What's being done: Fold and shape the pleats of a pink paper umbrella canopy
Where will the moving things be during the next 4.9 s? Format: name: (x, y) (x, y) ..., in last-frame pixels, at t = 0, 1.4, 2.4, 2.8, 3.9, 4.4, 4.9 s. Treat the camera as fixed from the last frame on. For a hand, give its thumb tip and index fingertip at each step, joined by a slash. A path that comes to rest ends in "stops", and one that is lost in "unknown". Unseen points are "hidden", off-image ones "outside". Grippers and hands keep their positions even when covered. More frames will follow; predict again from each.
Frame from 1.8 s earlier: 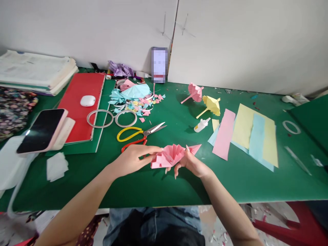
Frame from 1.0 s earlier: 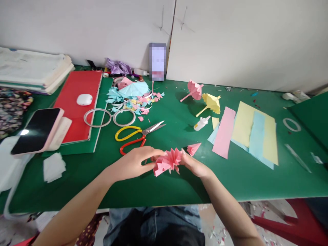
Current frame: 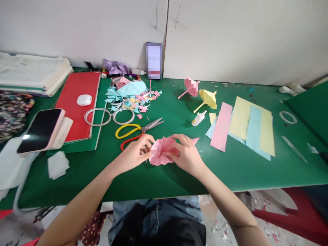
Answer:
pink pleated paper umbrella canopy: (163, 151) (161, 155) (164, 157) stops
left hand: (153, 151)/(153, 144) (154, 151)/(156, 150) (160, 156)/(164, 146) (161, 155)/(162, 146) (153, 162)/(152, 166) (155, 158)/(153, 165) (155, 159)/(156, 160)
right hand: (166, 152)/(169, 152) (161, 156)/(156, 145) (165, 155)/(157, 145) (166, 164)/(158, 145) (166, 155)/(158, 141) (167, 163)/(155, 145) (165, 159)/(155, 143)

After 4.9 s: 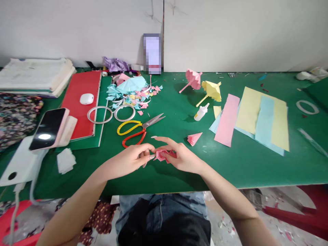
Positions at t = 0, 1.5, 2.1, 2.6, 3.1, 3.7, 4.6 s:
pink pleated paper umbrella canopy: (163, 155) (169, 179) (163, 157) (140, 164) (151, 161) (153, 160) (153, 164)
left hand: (154, 155)/(156, 156) (152, 163)/(149, 173) (147, 164)/(148, 152) (134, 166)/(139, 157) (135, 171)/(138, 167) (135, 167)/(136, 150) (133, 161)/(134, 151)
right hand: (165, 155)/(154, 138) (161, 168)/(152, 154) (160, 143)/(159, 147) (150, 162)/(145, 161) (167, 163)/(163, 160) (164, 167)/(162, 142) (168, 170)/(163, 152)

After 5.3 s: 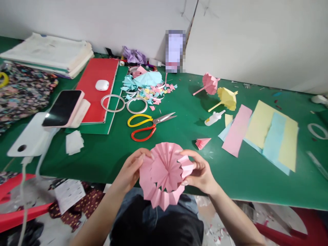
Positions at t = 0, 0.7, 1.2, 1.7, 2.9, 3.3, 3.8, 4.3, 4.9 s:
pink pleated paper umbrella canopy: (165, 174) (161, 188) (161, 187) (161, 193) (168, 195) (167, 198) (166, 195) (164, 185) (163, 176)
left hand: (145, 157)/(149, 158) (148, 152)/(152, 159) (160, 153)/(159, 155) (158, 157)/(164, 155) (155, 168)/(163, 161) (159, 174)/(171, 162) (152, 163)/(155, 164) (143, 155)/(155, 148) (155, 158)/(154, 146)
right hand: (180, 185)/(181, 154) (178, 198)/(174, 162) (179, 201)/(176, 163) (182, 199)/(179, 160) (188, 210)/(183, 180) (188, 210)/(183, 186) (186, 207)/(186, 176) (182, 198)/(179, 172) (182, 182)/(178, 165)

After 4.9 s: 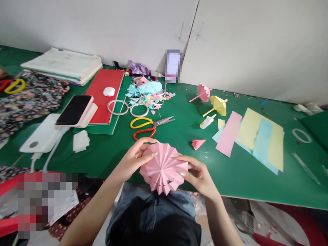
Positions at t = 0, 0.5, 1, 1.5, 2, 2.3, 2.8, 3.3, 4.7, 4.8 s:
pink pleated paper umbrella canopy: (162, 168) (163, 169) (162, 167) (164, 168) (162, 169) (163, 172) (163, 173) (164, 175) (168, 172) (168, 171)
left hand: (156, 151)/(155, 143) (159, 160)/(156, 140) (160, 159)/(159, 138) (151, 148)/(152, 139) (150, 149)/(150, 143) (151, 150)/(151, 144) (155, 150)/(153, 153) (155, 149)/(158, 145) (169, 147)/(166, 152) (169, 146)/(167, 152)
right hand: (179, 173)/(175, 159) (178, 164)/(179, 146) (178, 164)/(179, 145) (180, 161)/(181, 153) (178, 162)/(178, 157) (177, 163)/(178, 158) (178, 179)/(183, 158) (188, 188)/(185, 151) (172, 146)/(179, 154) (172, 146)/(180, 154)

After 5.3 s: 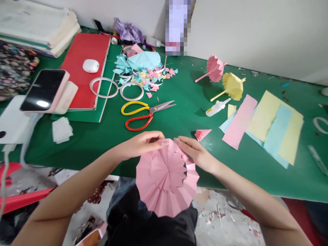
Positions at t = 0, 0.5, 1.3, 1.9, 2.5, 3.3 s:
pink pleated paper umbrella canopy: (167, 177) (169, 173) (167, 172) (164, 175) (161, 172) (170, 187)
left hand: (167, 142)/(161, 148) (168, 143)/(163, 149) (171, 153)/(165, 162) (169, 162)/(169, 168) (168, 166)/(165, 168) (177, 161)/(162, 169)
right hand: (175, 139)/(184, 151) (169, 162)/(173, 150) (178, 155)/(164, 141) (174, 161)/(167, 153) (178, 160)/(164, 156) (173, 166)/(193, 175)

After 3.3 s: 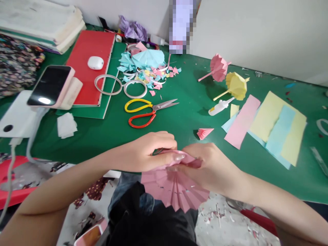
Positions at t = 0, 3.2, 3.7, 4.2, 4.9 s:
pink pleated paper umbrella canopy: (174, 182) (172, 165) (171, 145) (173, 132) (168, 181)
right hand: (176, 162)/(197, 171) (177, 137)/(174, 136) (171, 132)/(173, 113) (184, 123)/(184, 116) (171, 169)/(178, 130)

